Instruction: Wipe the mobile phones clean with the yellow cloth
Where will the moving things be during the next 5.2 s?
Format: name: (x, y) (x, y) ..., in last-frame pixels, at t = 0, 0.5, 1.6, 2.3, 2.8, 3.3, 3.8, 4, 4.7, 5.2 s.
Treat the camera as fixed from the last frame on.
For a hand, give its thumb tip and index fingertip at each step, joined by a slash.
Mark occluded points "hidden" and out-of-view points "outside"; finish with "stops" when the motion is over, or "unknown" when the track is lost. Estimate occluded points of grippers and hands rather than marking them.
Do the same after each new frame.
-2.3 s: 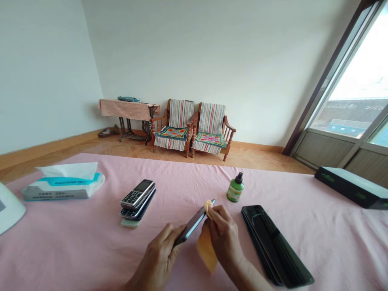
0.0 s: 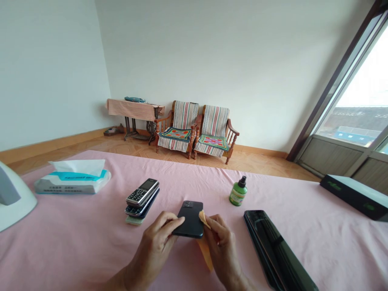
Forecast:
dark smartphone: (190, 219) (190, 218) (192, 218) (192, 217) (190, 217) (191, 218) (193, 220) (198, 231) (197, 240) (193, 240)
yellow cleaning cloth: (205, 241) (199, 229) (194, 237) (194, 235) (198, 236) (195, 236) (188, 242) (219, 241) (200, 217) (195, 224)
left hand: (172, 232)/(188, 221) (180, 229)/(187, 220) (182, 231)/(190, 222) (183, 232)/(191, 223) (183, 230)/(189, 222) (184, 232)/(192, 224) (184, 236)/(193, 229) (188, 250)/(199, 242) (191, 283)/(196, 255) (189, 285)/(196, 254)
right hand: (205, 223)/(196, 220) (202, 248)/(191, 228) (201, 254)/(191, 237) (200, 254)/(191, 237) (203, 249)/(195, 236) (199, 251)/(190, 237) (197, 255)/(187, 243) (224, 227)/(215, 219) (202, 222)/(197, 229) (199, 229)/(191, 232)

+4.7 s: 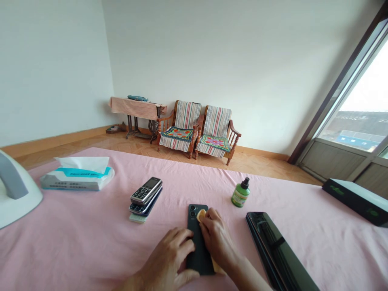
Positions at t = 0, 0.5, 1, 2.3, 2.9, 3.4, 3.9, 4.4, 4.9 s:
yellow cleaning cloth: (202, 217) (198, 223) (196, 219) (214, 239) (199, 213) (193, 208) (194, 211) (193, 216) (193, 209)
right hand: (204, 222)/(199, 229) (202, 229)/(194, 231) (201, 226)/(193, 229) (212, 216)/(206, 218) (203, 213)/(195, 216) (197, 207)/(189, 212) (199, 214)/(191, 217) (198, 218)/(189, 222) (199, 216)/(189, 217)

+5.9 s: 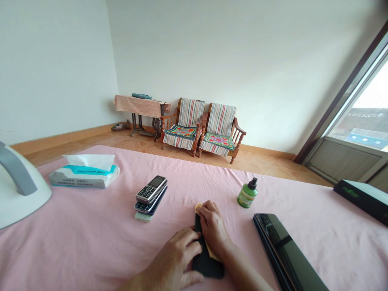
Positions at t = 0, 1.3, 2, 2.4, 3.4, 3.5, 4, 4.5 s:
dark smartphone: (206, 242) (207, 240) (207, 241) (206, 242) (207, 233) (208, 233) (208, 234) (207, 240)
yellow cleaning cloth: (199, 209) (212, 205) (207, 209) (200, 213) (196, 251) (196, 262) (196, 255) (213, 228)
left hand: (201, 288)/(205, 259) (199, 287)/(206, 253) (201, 288)/(198, 227) (201, 289)/(199, 228) (192, 280)/(197, 230) (192, 279)/(198, 231) (194, 279)/(198, 228) (200, 288)/(201, 228)
right hand: (205, 215)/(195, 218) (216, 212)/(206, 212) (214, 221)/(201, 216) (211, 227)/(195, 221) (207, 270)/(189, 260) (205, 276)/(187, 267) (205, 270)/(189, 263) (224, 247)/(207, 234)

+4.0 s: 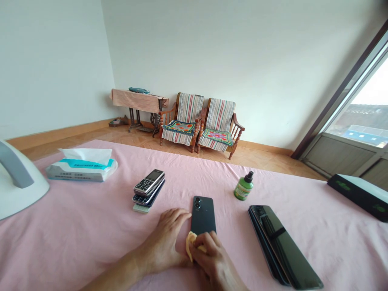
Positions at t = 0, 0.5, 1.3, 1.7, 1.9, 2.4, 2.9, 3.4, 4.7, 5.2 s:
dark smartphone: (204, 224) (203, 229) (202, 229) (203, 229) (203, 229) (203, 229) (202, 229) (203, 231) (203, 232) (201, 229)
yellow cleaning cloth: (192, 243) (209, 218) (213, 221) (215, 224) (215, 229) (214, 229) (213, 229) (210, 214) (201, 222) (199, 216)
left hand: (189, 265)/(195, 219) (195, 272)/(198, 219) (195, 271)/(198, 219) (196, 270)/(198, 219) (196, 270)/(198, 219) (196, 270)/(198, 219) (196, 271)/(197, 219) (196, 272)/(197, 218) (194, 269)/(193, 214) (193, 272)/(194, 220)
right hand: (200, 256)/(185, 250) (219, 236)/(202, 224) (219, 237)/(206, 232) (220, 235)/(210, 235) (220, 236)/(211, 238) (219, 229)/(209, 230) (218, 235)/(209, 238) (210, 201)/(204, 203) (201, 206)/(193, 208) (206, 227)/(195, 229)

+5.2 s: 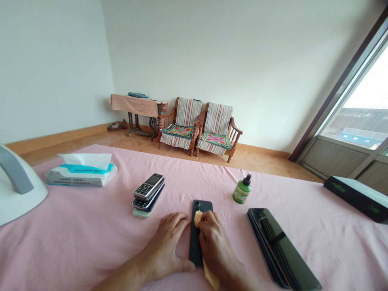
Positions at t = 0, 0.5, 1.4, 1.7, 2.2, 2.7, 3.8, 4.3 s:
yellow cleaning cloth: (199, 220) (205, 224) (203, 250) (197, 255) (196, 257) (211, 244) (209, 214) (208, 234)
right hand: (206, 231)/(195, 233) (213, 238)/(201, 238) (212, 264)/(205, 274) (208, 267)/(202, 279) (205, 268)/(197, 276) (220, 255)/(209, 253) (214, 222)/(202, 217) (220, 247)/(205, 241)

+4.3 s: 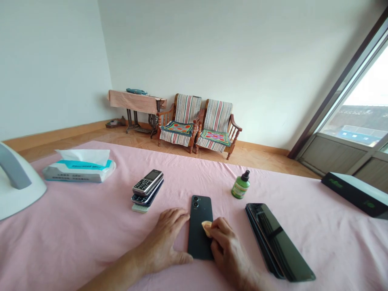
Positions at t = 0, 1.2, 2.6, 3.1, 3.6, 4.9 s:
dark smartphone: (201, 226) (201, 219) (194, 216) (201, 229) (201, 229) (276, 237)
yellow cleaning cloth: (207, 228) (192, 228) (219, 241) (213, 231) (211, 232) (305, 253)
left hand: (195, 266)/(195, 219) (187, 258)/(190, 209) (192, 223)/(188, 218) (199, 238)/(191, 238) (200, 236)/(192, 238) (298, 284)/(266, 232)
right hand: (218, 240)/(203, 235) (204, 238)/(189, 239) (213, 217)/(211, 228) (212, 219)/(206, 223) (214, 234)/(206, 239) (302, 228)/(294, 229)

